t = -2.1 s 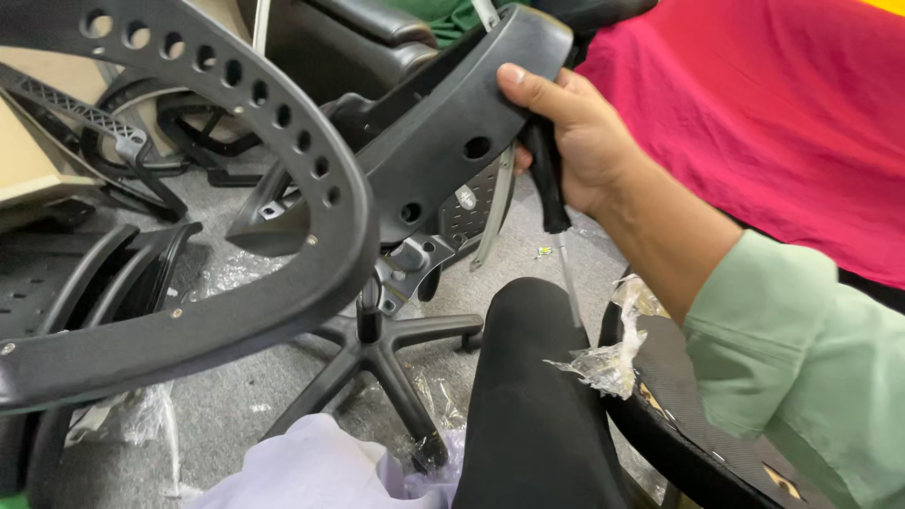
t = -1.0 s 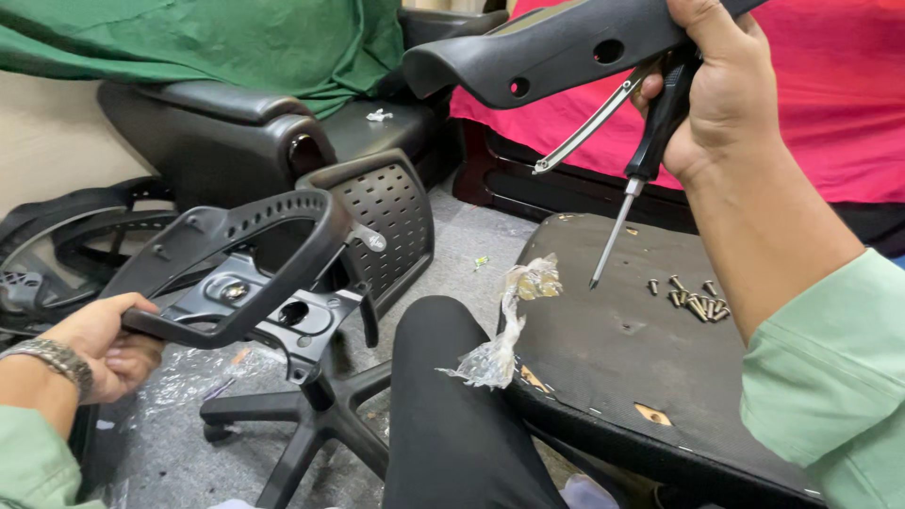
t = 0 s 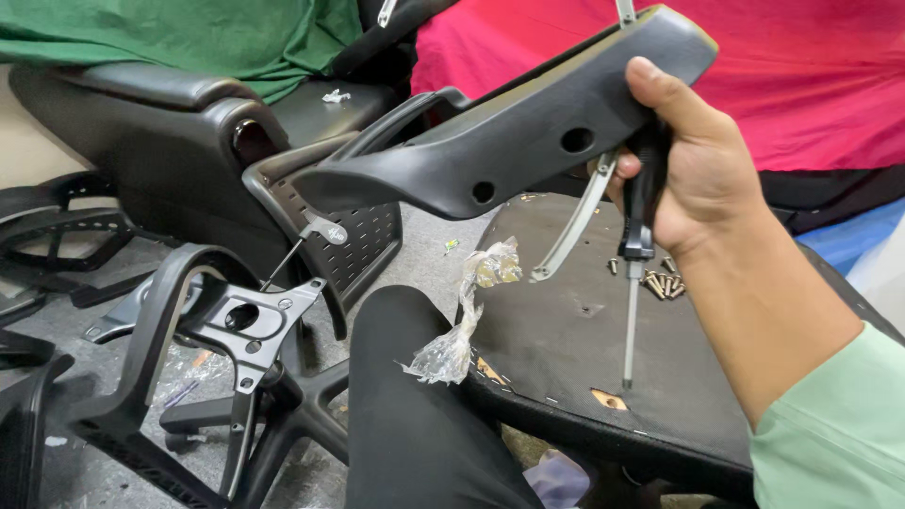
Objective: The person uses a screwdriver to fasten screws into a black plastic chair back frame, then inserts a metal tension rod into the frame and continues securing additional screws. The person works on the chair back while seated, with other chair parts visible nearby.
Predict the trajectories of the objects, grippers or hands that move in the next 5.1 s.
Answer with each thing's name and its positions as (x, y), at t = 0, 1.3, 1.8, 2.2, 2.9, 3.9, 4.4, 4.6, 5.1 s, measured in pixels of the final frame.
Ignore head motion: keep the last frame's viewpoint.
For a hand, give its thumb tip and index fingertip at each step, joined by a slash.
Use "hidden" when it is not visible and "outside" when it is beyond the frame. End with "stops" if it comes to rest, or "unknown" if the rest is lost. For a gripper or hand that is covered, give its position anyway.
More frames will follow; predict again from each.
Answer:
black plastic loop frame with round holes: (523, 141) (722, 333) (710, 348) (729, 353) (759, 386) stops
curved gray trim strip: (577, 219) (754, 139) (748, 224) outside (724, 175) (625, 311) (604, 312) (604, 313) (591, 319)
black-handled screwdriver: (638, 243) outside outside outside (902, 361) outside (853, 316) (854, 317) outside
left hand: (30, 243)/(81, 307) (532, 266)/(514, 311) (531, 269)/(524, 310) (548, 280)/(518, 316) (547, 281)/(512, 349) (485, 235)/(454, 252) (498, 255)/(483, 282) (497, 252)/(471, 276) (501, 181)/(447, 226)
right hand: (646, 66)/(630, 91) outside outside/(904, 289) outside (847, 239)/(789, 205) (876, 256)/(852, 241) (783, 320)/(748, 284) (779, 328)/(749, 315) (784, 339)/(760, 318)

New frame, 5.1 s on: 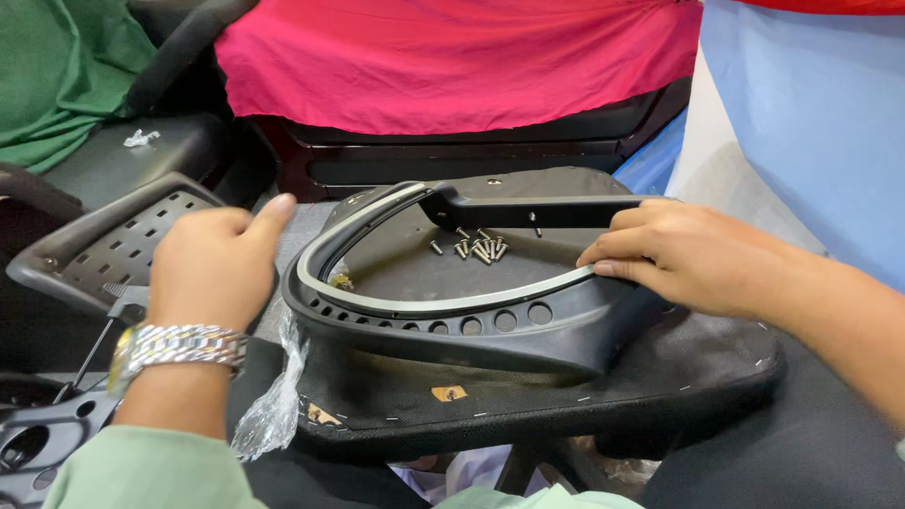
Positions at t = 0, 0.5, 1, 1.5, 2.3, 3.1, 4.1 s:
curved gray trim strip: (438, 305) (380, 312) (385, 315) (378, 314) (351, 308) (467, 310) (412, 331)
black-handled screwdriver: (727, 271) (809, 303) (801, 289) (803, 242) (876, 223) (714, 229) hidden
left hand: (297, 194)/(262, 254) (602, 275)/(572, 273) (604, 285)/(575, 290) (602, 285)/(572, 297) (572, 297)/(543, 294) (451, 327)/(437, 315) (401, 340)/(377, 331)
right hand: (597, 275)/(582, 260) (708, 205)/(695, 195) (692, 198)/(688, 219) (658, 208)/(647, 211) (586, 293)/(617, 297) (487, 316)/(503, 306) (424, 334)/(446, 334)

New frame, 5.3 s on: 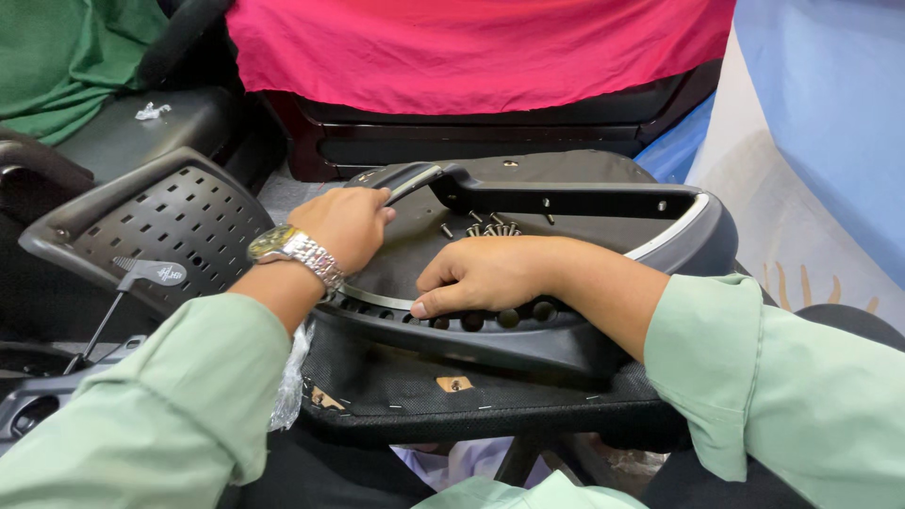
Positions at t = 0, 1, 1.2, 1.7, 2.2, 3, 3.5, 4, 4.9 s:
black plastic loop frame with round holes: (559, 336) (559, 336) (559, 336) (559, 336) (553, 322) (525, 90) (468, 232) (506, 277) (518, 352)
curved gray trim strip: (389, 301) (395, 303) (394, 302) (393, 297) (461, 293) (433, 92) hidden hidden (456, 187)
black-handled screwdriver: hidden hidden hidden (585, 246) (626, 237) (894, 248) (722, 283) (758, 319) hidden
left hand: (391, 212)/(381, 203) (424, 182)/(432, 172) (427, 182)/(433, 174) (423, 220)/(414, 223) (421, 363)/(404, 295) (468, 192)/(413, 158) (413, 163)/(472, 198) (462, 232)/(469, 309) (426, 189)/(480, 189)
right hand: (410, 315)/(446, 325) (418, 314)/(456, 323) (418, 316)/(453, 326) (420, 298)/(444, 288) (561, 277)/(552, 253) (750, 131)/(844, 18) (609, 188)/(603, 161) (624, 233)/(630, 244) (558, 241)/(561, 233)

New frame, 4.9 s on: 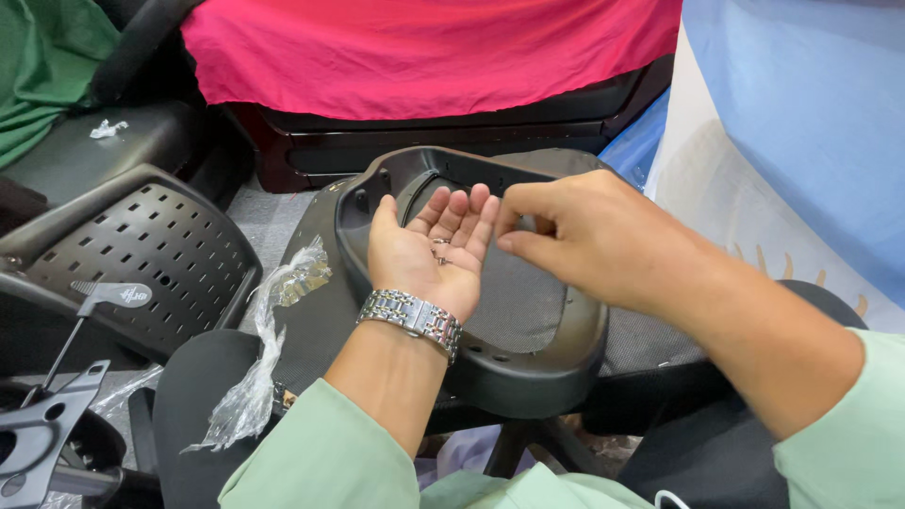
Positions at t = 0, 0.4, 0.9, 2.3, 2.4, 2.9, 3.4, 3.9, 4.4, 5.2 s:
black-handled screwdriver: hidden hidden hidden hidden hidden (695, 337) (607, 212) (526, 160) (528, 187) (533, 198)
small black screw: (441, 260) (444, 259) (467, 234) (534, 354) (533, 355) (536, 357) (533, 350) (529, 342) (525, 333) (531, 330)
handful of small dark screws: (440, 246) (443, 254) (457, 228) hidden hidden hidden hidden hidden hidden hidden
left hand: (386, 198)/(442, 197) (381, 210)/(450, 212) (413, 179)/(444, 196) (510, 346)/(508, 357) (510, 348)/(513, 357) (525, 356)/(515, 366) (533, 359)/(507, 369) (528, 353)/(507, 361) (527, 334)/(512, 349) (523, 330)/(513, 342)
right hand: (518, 246)/(521, 238) (457, 278)/(456, 263) (484, 248)/(486, 239) (560, 352)/(550, 350) (555, 354)/(542, 353) (560, 342)/(542, 356) (597, 146)/(572, 112) (529, 111)/(507, 6) (508, 101)/(490, 39) (510, 124)/(492, 58)

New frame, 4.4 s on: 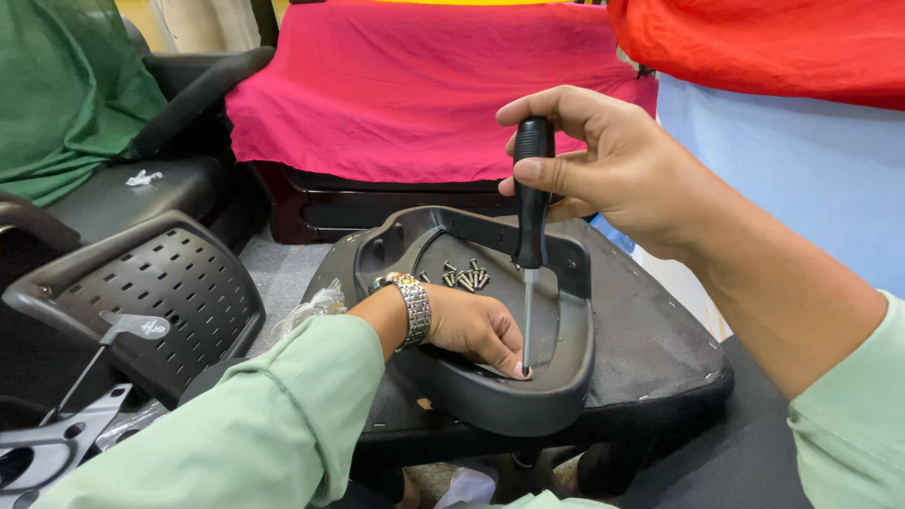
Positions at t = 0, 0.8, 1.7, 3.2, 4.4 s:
black-handled screwdriver: (530, 240) (534, 249) (534, 260) (528, 263) (539, 270)
small black screw: (526, 370) (531, 368) (531, 377) (530, 383) (531, 388)
right hand: (515, 172)/(501, 123) (516, 189)/(502, 138) (512, 212)/(507, 155) (512, 166)/(477, 157) (511, 177)/(517, 173)

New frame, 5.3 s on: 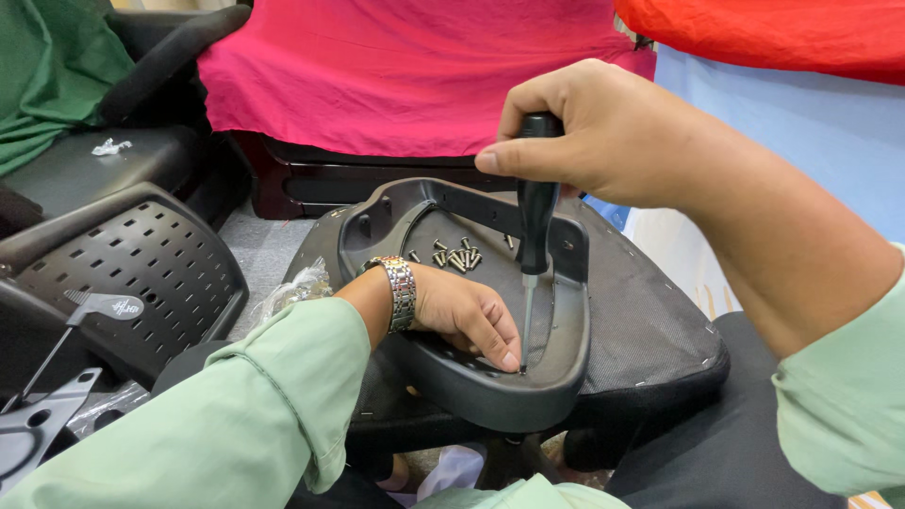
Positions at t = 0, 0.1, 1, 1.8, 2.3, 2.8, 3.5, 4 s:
left hand: (511, 367)/(504, 376) (511, 366)/(504, 375) (510, 368)/(503, 377) (511, 367)/(501, 379) (508, 370)/(503, 383) (510, 375)/(509, 386) (510, 383)/(509, 397) (510, 385)/(511, 397)
right hand: (493, 167)/(509, 169) (505, 136)/(512, 151) (516, 163)/(526, 161) (468, 166)/(471, 139) (491, 164)/(506, 170) (512, 166)/(527, 165) (495, 159)/(476, 120) (494, 149)/(483, 127)

